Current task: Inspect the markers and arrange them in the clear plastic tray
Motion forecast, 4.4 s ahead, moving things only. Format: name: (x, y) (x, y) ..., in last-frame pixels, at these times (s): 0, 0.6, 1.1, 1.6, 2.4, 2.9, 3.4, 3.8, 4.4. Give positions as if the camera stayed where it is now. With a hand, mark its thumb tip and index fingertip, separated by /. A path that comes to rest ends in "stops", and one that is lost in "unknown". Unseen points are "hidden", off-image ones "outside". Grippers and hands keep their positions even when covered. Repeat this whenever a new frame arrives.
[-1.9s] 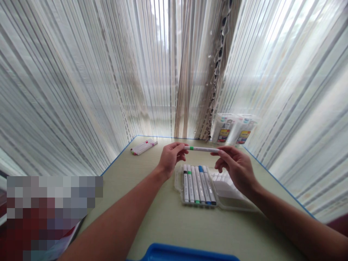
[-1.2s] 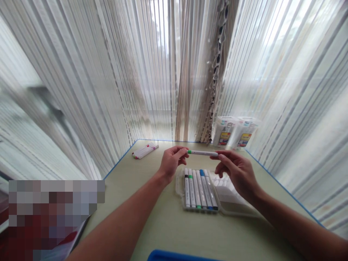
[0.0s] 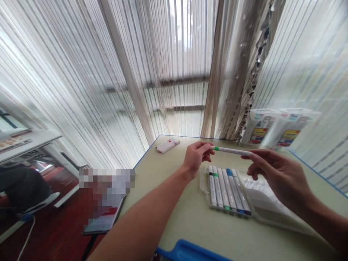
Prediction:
right hand: (249, 156)/(246, 154) (251, 157)/(247, 154) (250, 157)/(246, 155) (251, 154)/(248, 154) (254, 152)/(250, 153) (255, 152)/(251, 153) (255, 152)/(251, 152) stops

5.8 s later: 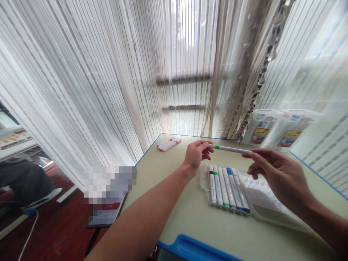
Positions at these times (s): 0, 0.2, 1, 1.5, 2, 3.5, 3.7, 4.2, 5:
right hand: (251, 156)/(250, 154) (251, 155)/(249, 153) (258, 151)/(251, 152) (254, 150)/(247, 153) (254, 152)/(249, 151) (256, 150)/(250, 150) (255, 151)/(250, 149) (253, 152)/(248, 152) (259, 150)/(257, 152)

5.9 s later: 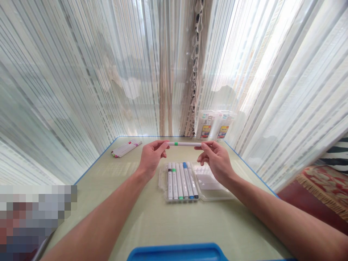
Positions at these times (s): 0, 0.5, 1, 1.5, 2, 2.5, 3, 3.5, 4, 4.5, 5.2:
white marker with green band: (185, 144) (185, 145) (184, 144) (184, 144) (180, 146) (182, 150) (195, 158) (181, 150) (169, 148) stops
left hand: (169, 144)/(170, 142) (169, 143)/(170, 142) (169, 143)/(169, 141) (169, 144)/(169, 141) (168, 141)/(166, 137) (177, 144)/(174, 137) (194, 164)/(197, 155) (175, 142)/(172, 138) (162, 141)/(161, 143) (164, 142)/(164, 143) (164, 142)/(164, 143)
right hand: (201, 143)/(202, 146) (202, 144)/(202, 147) (201, 144)/(200, 146) (199, 146)/(199, 146) (194, 151)/(194, 150) (187, 160)/(187, 158) (189, 161)/(187, 159) (188, 160)/(187, 152) (189, 165)/(186, 153) (189, 165)/(186, 156) (189, 165)/(186, 157)

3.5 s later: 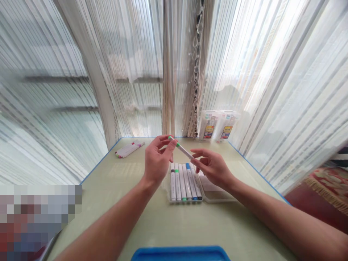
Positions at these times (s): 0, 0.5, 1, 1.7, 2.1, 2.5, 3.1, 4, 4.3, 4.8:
white marker with green band: (184, 151) (171, 148) (169, 149) (169, 148) (183, 159) (190, 163) (202, 158) (204, 180) stops
left hand: (177, 143)/(175, 139) (165, 142)/(164, 143) (167, 143)/(167, 144) (167, 142)/(167, 144) (177, 143)/(173, 143) (190, 152)/(185, 144) (197, 142)/(199, 136) (194, 165)/(199, 166) stops
right hand: (191, 161)/(190, 153) (192, 166)/(189, 154) (192, 166)/(189, 157) (192, 166)/(189, 158) (195, 159)/(188, 160) (189, 169)/(188, 167) (194, 157)/(201, 162) (202, 177)/(198, 165) stops

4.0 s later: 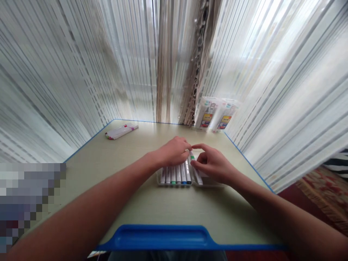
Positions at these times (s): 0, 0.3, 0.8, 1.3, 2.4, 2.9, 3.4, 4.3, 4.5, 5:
left hand: (187, 152)/(192, 153) (188, 151)/(190, 154) (188, 152)/(192, 153) (188, 152)/(192, 152) (187, 151)/(192, 151) (188, 152)/(192, 152) (187, 152)/(192, 152) (188, 151)/(192, 151) (187, 148)/(191, 146) (132, 129)/(133, 127)
right hand: (194, 163)/(190, 152) (193, 163)/(191, 153) (192, 161)/(192, 153) (192, 161)/(191, 153) (197, 167)/(194, 154) (197, 177)/(191, 154) (196, 181)/(191, 157) (199, 152)/(196, 146) (204, 145)/(201, 143) (209, 141)/(206, 143)

